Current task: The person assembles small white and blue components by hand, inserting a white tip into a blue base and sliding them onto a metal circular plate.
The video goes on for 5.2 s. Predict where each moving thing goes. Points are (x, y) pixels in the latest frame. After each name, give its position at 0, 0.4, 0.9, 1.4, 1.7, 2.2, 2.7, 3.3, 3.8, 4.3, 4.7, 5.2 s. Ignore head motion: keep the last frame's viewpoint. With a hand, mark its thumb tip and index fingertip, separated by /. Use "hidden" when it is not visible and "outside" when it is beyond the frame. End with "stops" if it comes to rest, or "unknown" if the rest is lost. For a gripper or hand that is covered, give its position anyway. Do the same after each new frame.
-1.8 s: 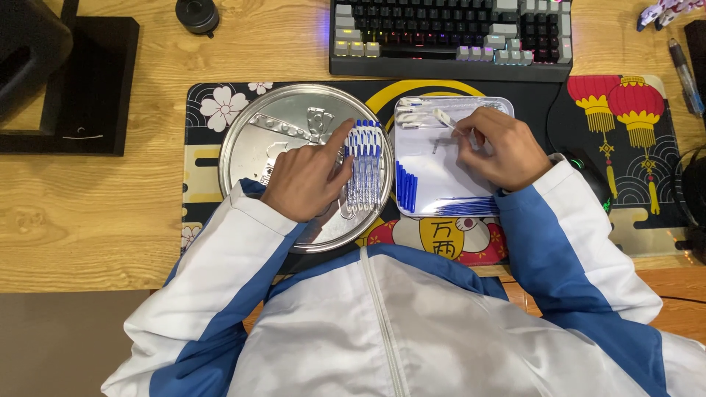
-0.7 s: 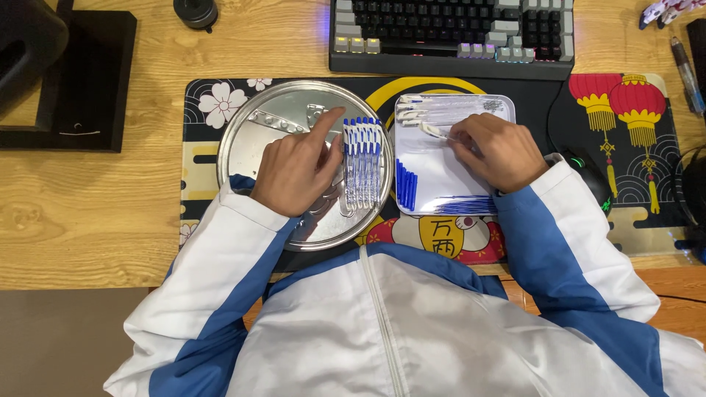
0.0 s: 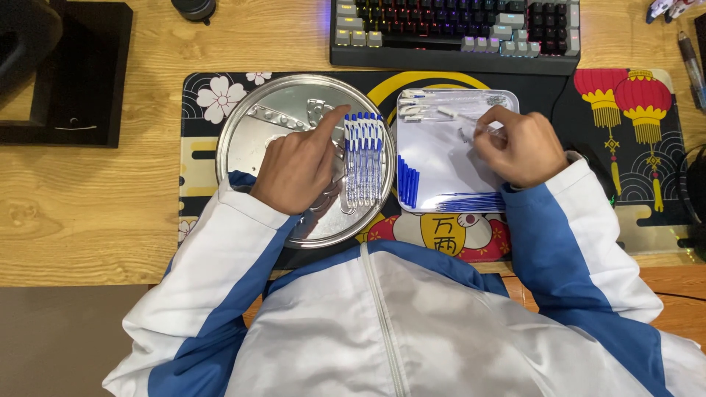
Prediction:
clear pen barrel with white clip: (463, 118) (455, 134) (432, 141) (403, 165) (357, 146) (382, 147) (397, 156) (395, 155) stops
thin blue ink refill: hidden hidden hidden hidden hidden hidden hidden hidden hidden (460, 196) (450, 175) (471, 137)
small metal spring: hidden hidden hidden hidden hidden (419, 165) (431, 144) (421, 145) hidden hidden hidden hidden
left hand: (324, 144)/(345, 111) (330, 144)/(348, 113) (369, 156)/(381, 135) (399, 172)/(403, 172) (370, 154)/(371, 161) (375, 163)/(386, 153) (381, 166)/(403, 147) (379, 165)/(400, 147) (381, 162)/(387, 140) (382, 165)/(388, 145) (377, 161)/(393, 146) (376, 161)/(395, 147)
right hand: (481, 138)/(482, 131) (466, 146)/(474, 136) (441, 160)/(439, 144) (399, 187)/(406, 180) (406, 180)/(404, 174) (426, 165)/(427, 156) (440, 139)/(439, 132) (430, 145)/(428, 143) (459, 186)/(453, 168) (465, 197)/(460, 195) (453, 170)/(460, 162) (468, 137)/(461, 138)

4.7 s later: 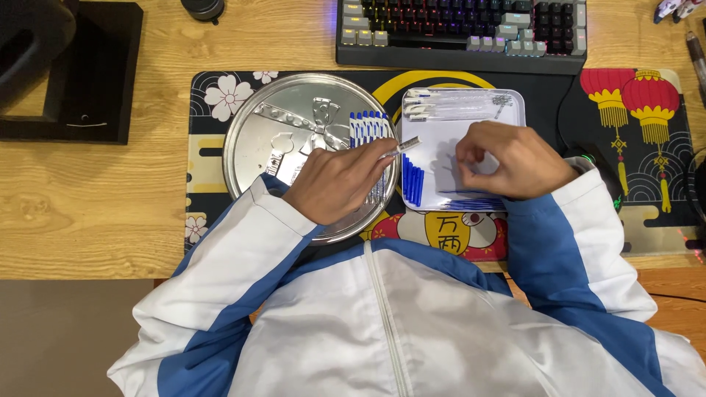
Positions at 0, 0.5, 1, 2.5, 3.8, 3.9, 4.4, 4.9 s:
clear pen barrel with white clip: (395, 151) (396, 151) (401, 160) (388, 156) (401, 163) (401, 162) (408, 164) (408, 163)
thin blue ink refill: (455, 174) (476, 136) (501, 141) hidden hidden hidden hidden hidden
blue pen plunger: hidden hidden hidden (420, 188) (462, 173) (466, 171) (458, 156) (457, 151)
left hand: (382, 159)/(398, 144) (382, 159)/(400, 145) (390, 168)/(409, 153) (391, 170)/(400, 152) (395, 174)/(412, 150) (398, 176)/(413, 150) (397, 173)/(414, 154) (395, 172)/(412, 156)
right hand: (458, 169)/(465, 161) (473, 136)/(466, 137) (468, 147)/(451, 154) (431, 187)/(425, 172) (455, 158)/(459, 138) (454, 162)/(461, 152) (447, 163)/(446, 158) (446, 156)/(441, 148)

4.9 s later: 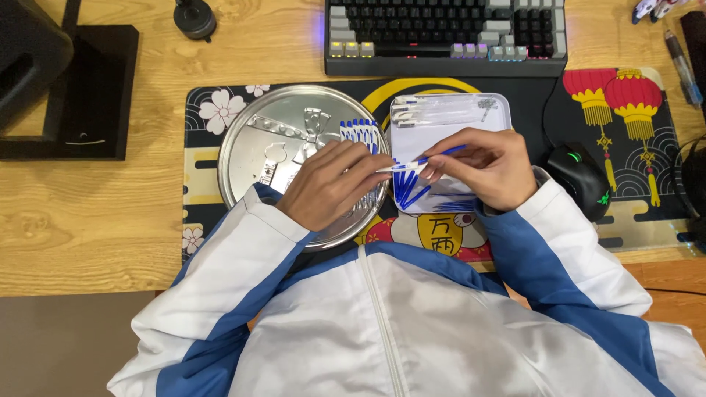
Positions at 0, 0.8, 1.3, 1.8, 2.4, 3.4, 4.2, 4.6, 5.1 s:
clear pen barrel with white clip: (395, 168) (394, 168) (395, 173) (396, 177) (396, 175) (404, 193) (322, 145) (333, 162) (337, 167)
blue pen plunger: (441, 154) (447, 161) (441, 165) (439, 168) (435, 172) hidden (328, 131) (335, 134) (335, 134)
left hand: (383, 176)/(398, 161) (381, 173)/(394, 158) (385, 178)/(399, 164) (383, 182)/(400, 168) (379, 183)/(389, 178) (388, 195)/(406, 186) (324, 149)/(316, 122) (338, 153)/(331, 125) (333, 146)/(330, 122)
right hand: (431, 159)/(426, 152) (437, 165)/(434, 157) (433, 172)/(429, 164) (427, 173)/(427, 161) (419, 178)/(416, 167) (403, 228)/(390, 162) (417, 173)/(404, 152) (420, 167)/(412, 154) (420, 163)/(413, 152)

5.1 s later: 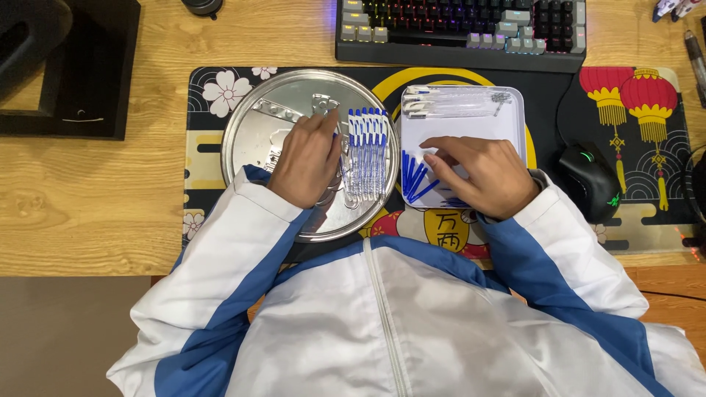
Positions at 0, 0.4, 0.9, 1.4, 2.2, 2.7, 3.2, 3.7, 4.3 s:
clear pen barrel with white clip: (446, 115) (446, 115) (446, 115) (446, 115) (446, 115) (447, 136) (501, 120) (540, 83) (506, 100)
left hand: (341, 135)/(339, 109) (345, 137)/(342, 120) (345, 142)/(341, 122) (349, 144)/(338, 127) (351, 144)/(340, 122) (351, 141)/(341, 126) (351, 140)/(341, 131) (349, 139)/(344, 121) (349, 140)/(345, 118)
right hand: (431, 156)/(423, 144) (431, 153)/(424, 144) (431, 154)/(426, 144) (433, 149)/(426, 148) (460, 133)/(461, 125) (464, 140)/(463, 127) (492, 122)/(506, 120) (526, 107)/(519, 98) (502, 124)/(501, 110)

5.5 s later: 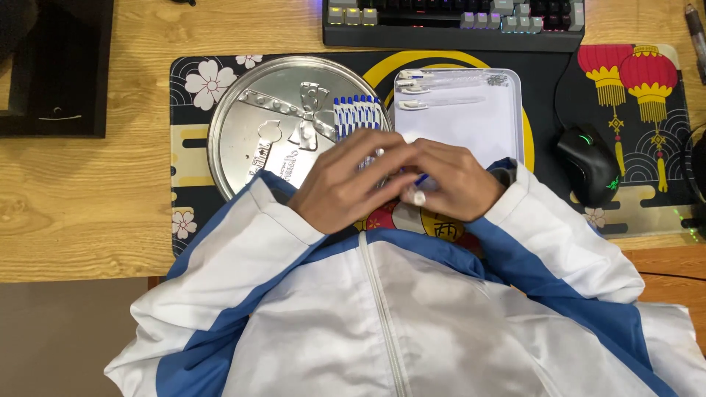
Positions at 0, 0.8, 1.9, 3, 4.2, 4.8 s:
clear pen barrel with white clip: (413, 192) (404, 163) (412, 160) (410, 160) (404, 158) (404, 158)
thin blue ink refill: hidden hidden hidden hidden (461, 180) (466, 154)
small metal spring: hidden (439, 159) (453, 152) (440, 155) hidden hidden
left hand: (412, 177)/(422, 147) (394, 173)/(407, 150) (397, 169)/(417, 148) (395, 170)/(418, 149) (393, 168)/(412, 146) (392, 168)/(411, 146)
right hand: (395, 186)/(396, 173) (445, 155)/(452, 152) (457, 149)/(467, 146) (450, 153)/(449, 136) (461, 184)/(463, 175) (460, 176)/(455, 142)

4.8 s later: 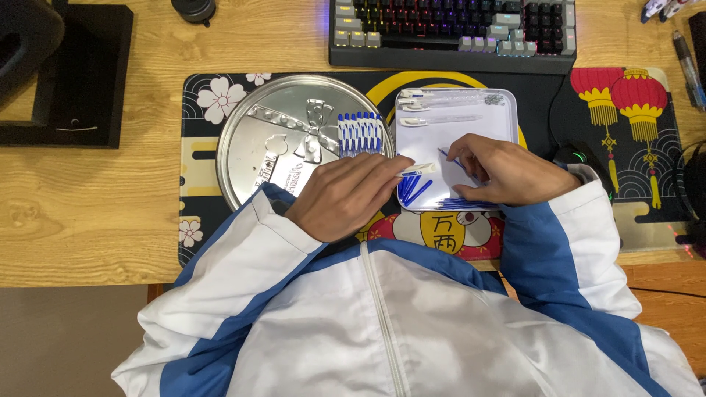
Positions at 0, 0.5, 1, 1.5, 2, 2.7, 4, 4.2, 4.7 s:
thin blue ink refill: (466, 169) (467, 182) (474, 143) (480, 202) (501, 180) (489, 186) hidden hidden hidden
blue pen plunger: (418, 193) (418, 193) (418, 193) (418, 193) (418, 193) (418, 193) (425, 195) (431, 187) (472, 157)
right hand: (460, 190)/(455, 157) (460, 188)/(461, 179) (470, 150)/(468, 112) (476, 179)/(456, 182) (496, 173)/(472, 184) (476, 185)/(447, 187) (435, 201)/(433, 191) (435, 195)/(439, 185) (464, 165)/(456, 155)

